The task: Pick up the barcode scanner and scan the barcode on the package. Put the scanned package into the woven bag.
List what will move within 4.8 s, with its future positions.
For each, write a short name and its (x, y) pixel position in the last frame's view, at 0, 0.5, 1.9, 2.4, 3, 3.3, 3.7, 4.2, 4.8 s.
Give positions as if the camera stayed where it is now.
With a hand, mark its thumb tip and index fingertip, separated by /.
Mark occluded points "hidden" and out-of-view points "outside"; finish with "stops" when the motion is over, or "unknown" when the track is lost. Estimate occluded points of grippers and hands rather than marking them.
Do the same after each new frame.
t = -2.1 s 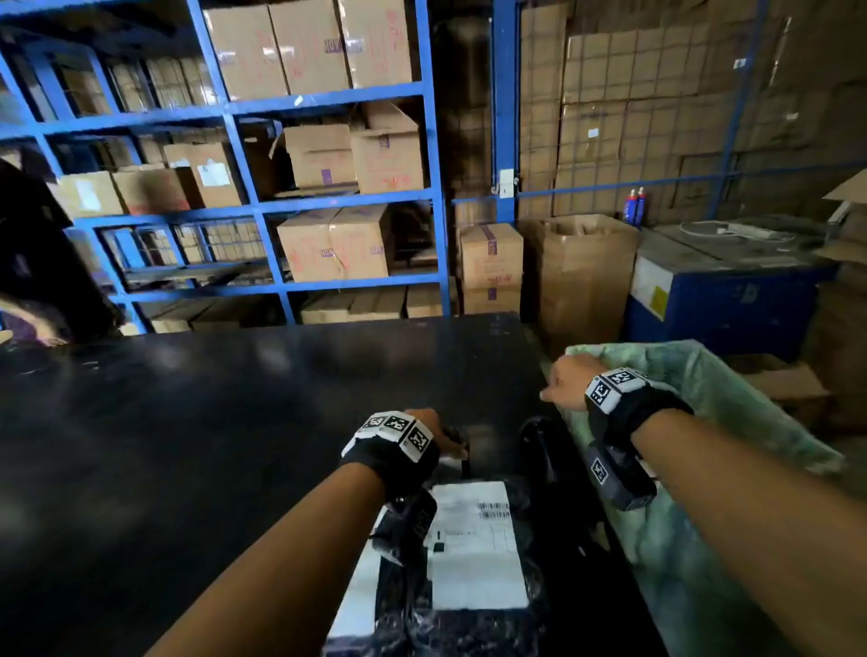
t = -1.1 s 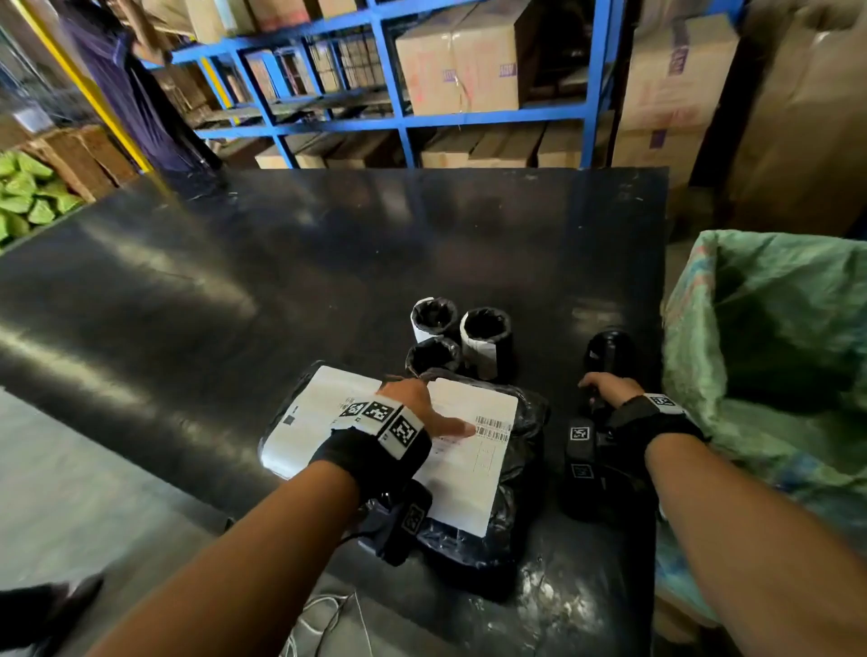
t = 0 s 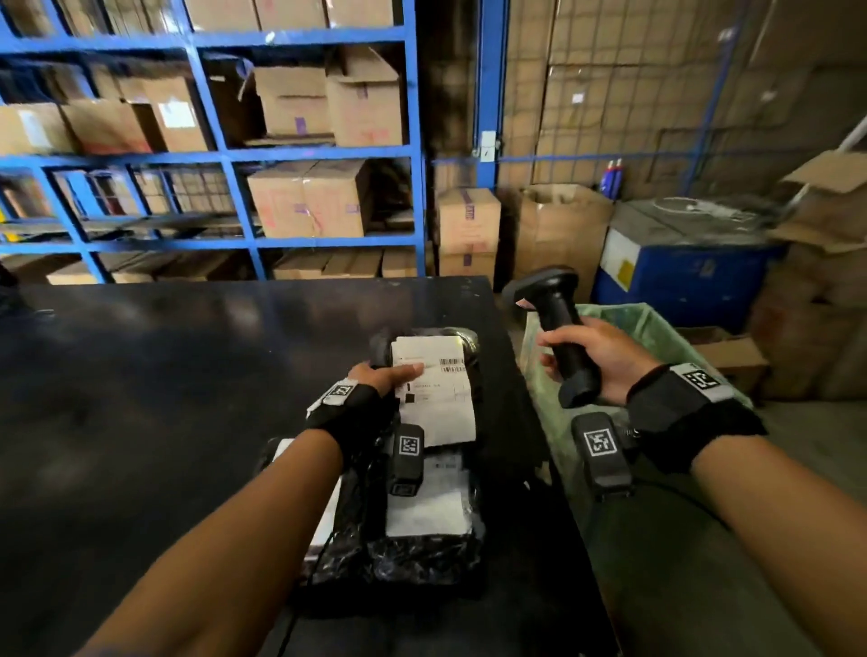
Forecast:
black handheld barcode scanner: (559, 329) (535, 248) (554, 375) (541, 504) (532, 532) (525, 536) stops
black wrapped package with white label: (433, 387) (423, 274) (399, 348) (388, 432) (395, 431) (436, 389) (565, 302) (652, 313) (594, 409)
left hand: (426, 371)/(416, 373) (407, 254)/(390, 255) (384, 327)/(372, 327) (366, 415)/(364, 414) (373, 413)/(368, 415) (420, 371)/(414, 378) (546, 290)/(534, 301) (577, 339)/(546, 343) (562, 378)/(545, 365)
right hand: (541, 334)/(538, 327) (503, 248)/(512, 254) (531, 382)/(522, 378) (521, 516)/(533, 520) (513, 535)/(544, 538) (550, 451)/(579, 462) (606, 322)/(600, 322) (653, 296)/(660, 294) (581, 383)/(594, 385)

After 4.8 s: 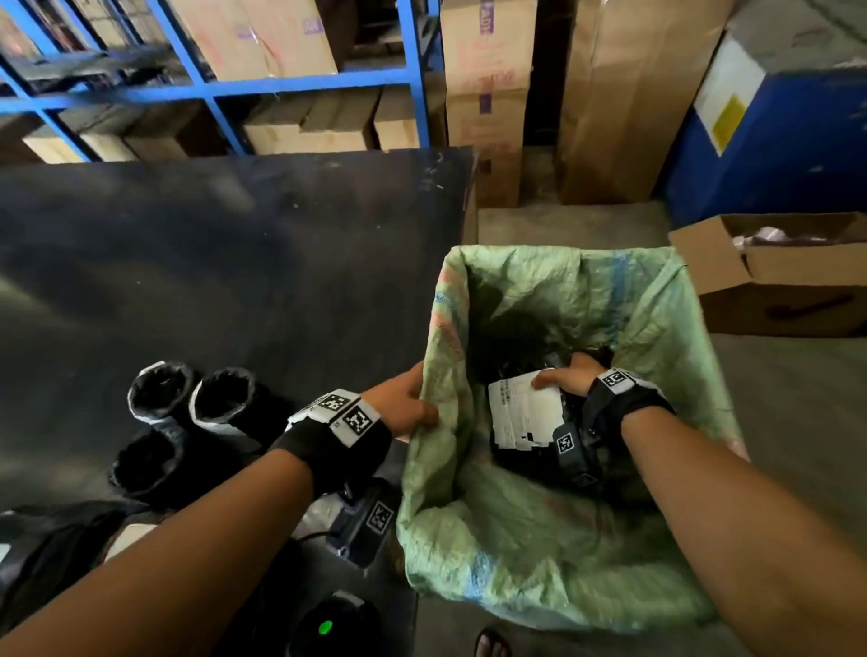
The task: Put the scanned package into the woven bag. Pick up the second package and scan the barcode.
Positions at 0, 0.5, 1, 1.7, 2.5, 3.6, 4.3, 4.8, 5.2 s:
black handheld barcode scanner: (332, 631) (332, 631) (332, 631) (332, 631) (332, 631) outside hidden hidden (285, 613)
black wrapped package with white label: (34, 555) (34, 555) (34, 555) (34, 555) (46, 562) outside outside outside outside
left hand: (442, 420)/(448, 367) (441, 420)/(441, 363) (454, 423)/(450, 368) (217, 459)/(227, 419) outside outside outside outside outside
right hand: (526, 380)/(562, 369) (548, 386)/(584, 382) (532, 359)/(542, 361) (310, 391)/(326, 392) outside/(349, 654) outside unknown

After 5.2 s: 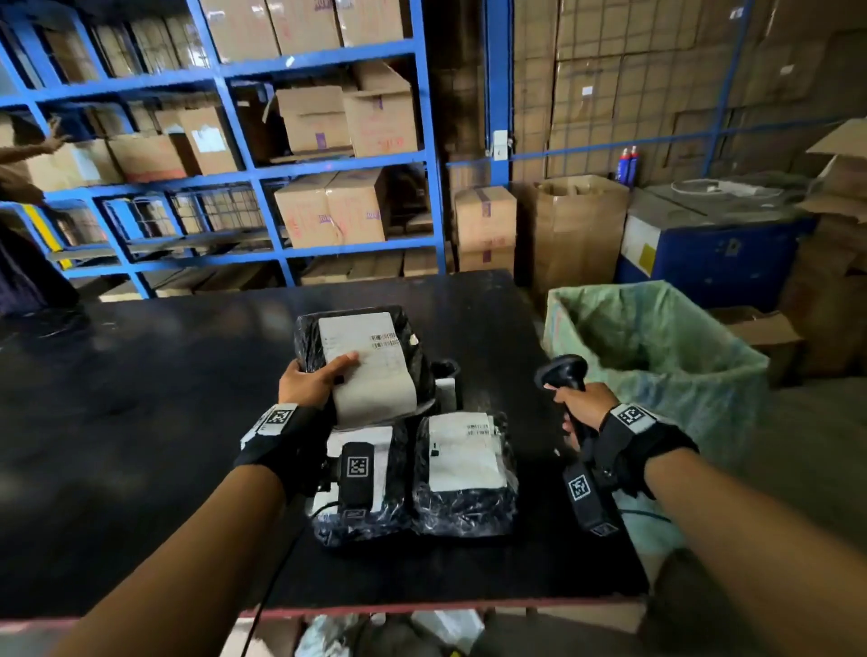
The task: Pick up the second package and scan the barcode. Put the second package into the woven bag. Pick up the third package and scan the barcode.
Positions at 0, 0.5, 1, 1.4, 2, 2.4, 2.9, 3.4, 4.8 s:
black handheld barcode scanner: (570, 396) (562, 489) (563, 502) (555, 520) stops
black wrapped package with white label: (366, 366) (375, 439) (380, 438) (431, 392) (614, 290) (654, 299) (629, 413) (628, 442) hidden
left hand: (355, 352)/(333, 356) (367, 424)/(344, 425) (373, 422)/(346, 421) (423, 377)/(400, 381) (598, 291)/(585, 294) (602, 332)/(566, 322) (576, 349)/(562, 331) (574, 352)/(560, 332) (418, 394)/(398, 398)
right hand: (557, 404)/(562, 410) (547, 490)/(558, 511) (548, 508)/(564, 520) (558, 414)/(586, 422) (651, 290)/(650, 288) (656, 276)/(665, 267) (616, 394)/(618, 394) (626, 422)/(627, 424) (548, 400)/(564, 409)

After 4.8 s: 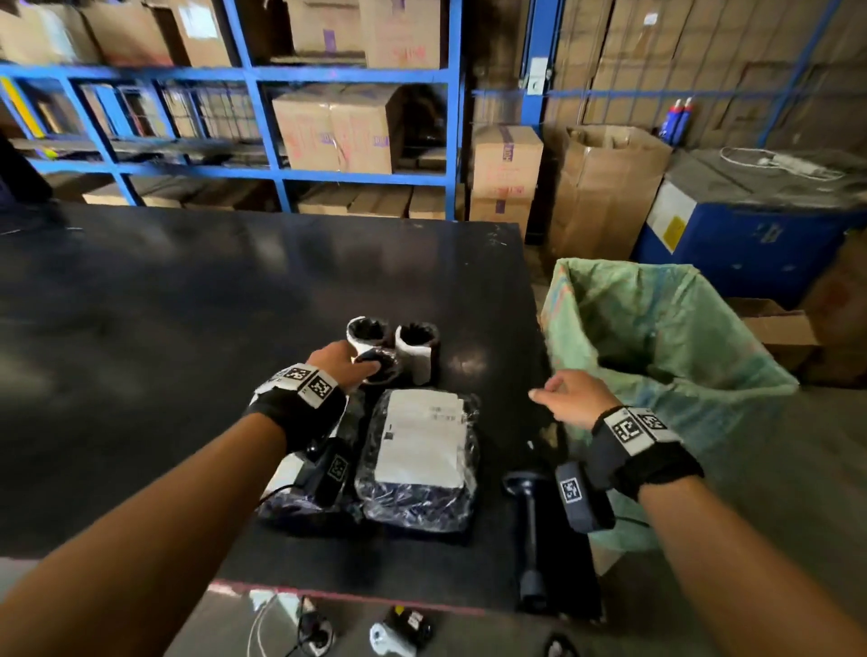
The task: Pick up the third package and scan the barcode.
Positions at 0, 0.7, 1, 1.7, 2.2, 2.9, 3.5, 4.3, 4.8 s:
black handheld barcode scanner: (528, 535) (528, 527) (531, 525) (578, 450) (560, 350) (508, 188) (556, 354) (532, 508) (525, 520)
black wrapped package with white label: (421, 450) (421, 450) (429, 452) (447, 448) (425, 355) (374, 236) (378, 307) (370, 399) (566, 293)
left hand: (377, 365)/(356, 364) (393, 454)/(369, 438) (418, 454)/(392, 450) (440, 459)/(429, 456) (418, 371)/(397, 356) (372, 251)/(336, 234) (372, 319)/(347, 306) (363, 417)/(347, 391) (562, 315)/(543, 299)
right hand: (528, 392)/(545, 406) (512, 504)/(530, 510) (516, 503)/(535, 510) (564, 451)/(567, 467) (539, 348)/(540, 362) (473, 176)/(477, 199) (530, 346)/(532, 359) (510, 493)/(532, 509) (618, 312)/(613, 305)

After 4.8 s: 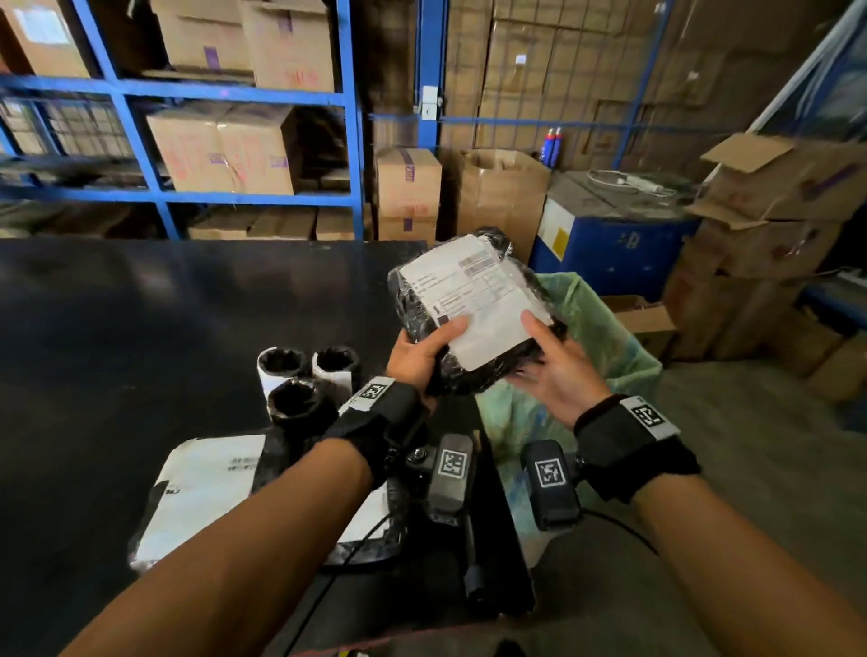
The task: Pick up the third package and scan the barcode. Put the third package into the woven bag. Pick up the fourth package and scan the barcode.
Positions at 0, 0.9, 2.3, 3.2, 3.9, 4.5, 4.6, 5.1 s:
black handheld barcode scanner: (470, 553) (470, 553) (470, 553) (470, 553) (471, 498) (463, 257) (456, 188) (440, 64)
black wrapped package with white label: (474, 306) (517, 359) (512, 377) stops
black wrapped package with white label: (203, 499) (203, 499) (203, 499) (203, 499) (236, 484) (267, 265) (267, 215) (308, 159)
left hand: (473, 327)/(455, 313) (494, 339)/(478, 325) (499, 338)/(476, 325) (223, 468)/(175, 491) (238, 475)/(215, 490) (259, 261)/(235, 267) (263, 211)/(231, 212) (307, 154)/(245, 141)
right hand: (519, 320)/(515, 313) (519, 331)/(534, 335) (516, 282)/(517, 286) (434, 470)/(478, 433) (453, 504)/(461, 508) (439, 247)/(436, 254) (427, 174)/(430, 188) (402, 62)/(412, 81)

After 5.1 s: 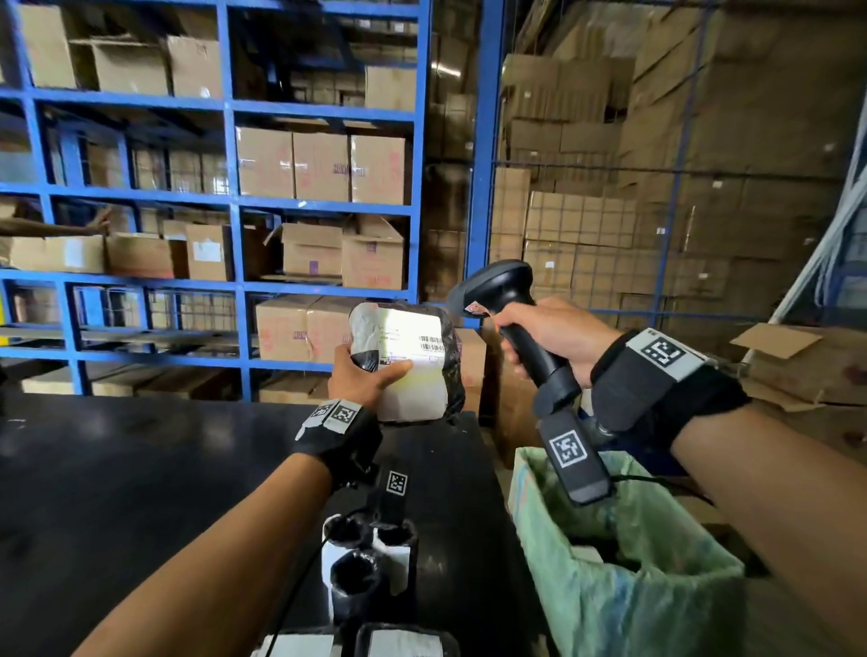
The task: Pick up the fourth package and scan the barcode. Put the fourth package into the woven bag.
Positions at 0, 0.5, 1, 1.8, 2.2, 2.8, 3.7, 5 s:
black handheld barcode scanner: (518, 325) (514, 341) (538, 542) outside outside stops
black wrapped package with white label: (406, 362) (407, 370) (364, 515) (325, 611) (482, 493) (630, 448) (595, 600) (602, 594)
left hand: (411, 362)/(366, 350) (413, 366)/(365, 356) (366, 510)/(350, 510) (327, 591)/(309, 596) (474, 484)/(462, 485) (577, 479)/(544, 472) (542, 520)/(530, 495) (544, 520)/(531, 497)
right hand: (493, 322)/(498, 332) (492, 338)/(498, 347) (519, 552)/(523, 560) outside (552, 502)/(552, 511) (639, 437)/(649, 433) (594, 601)/(597, 604) (567, 512)/(568, 510)

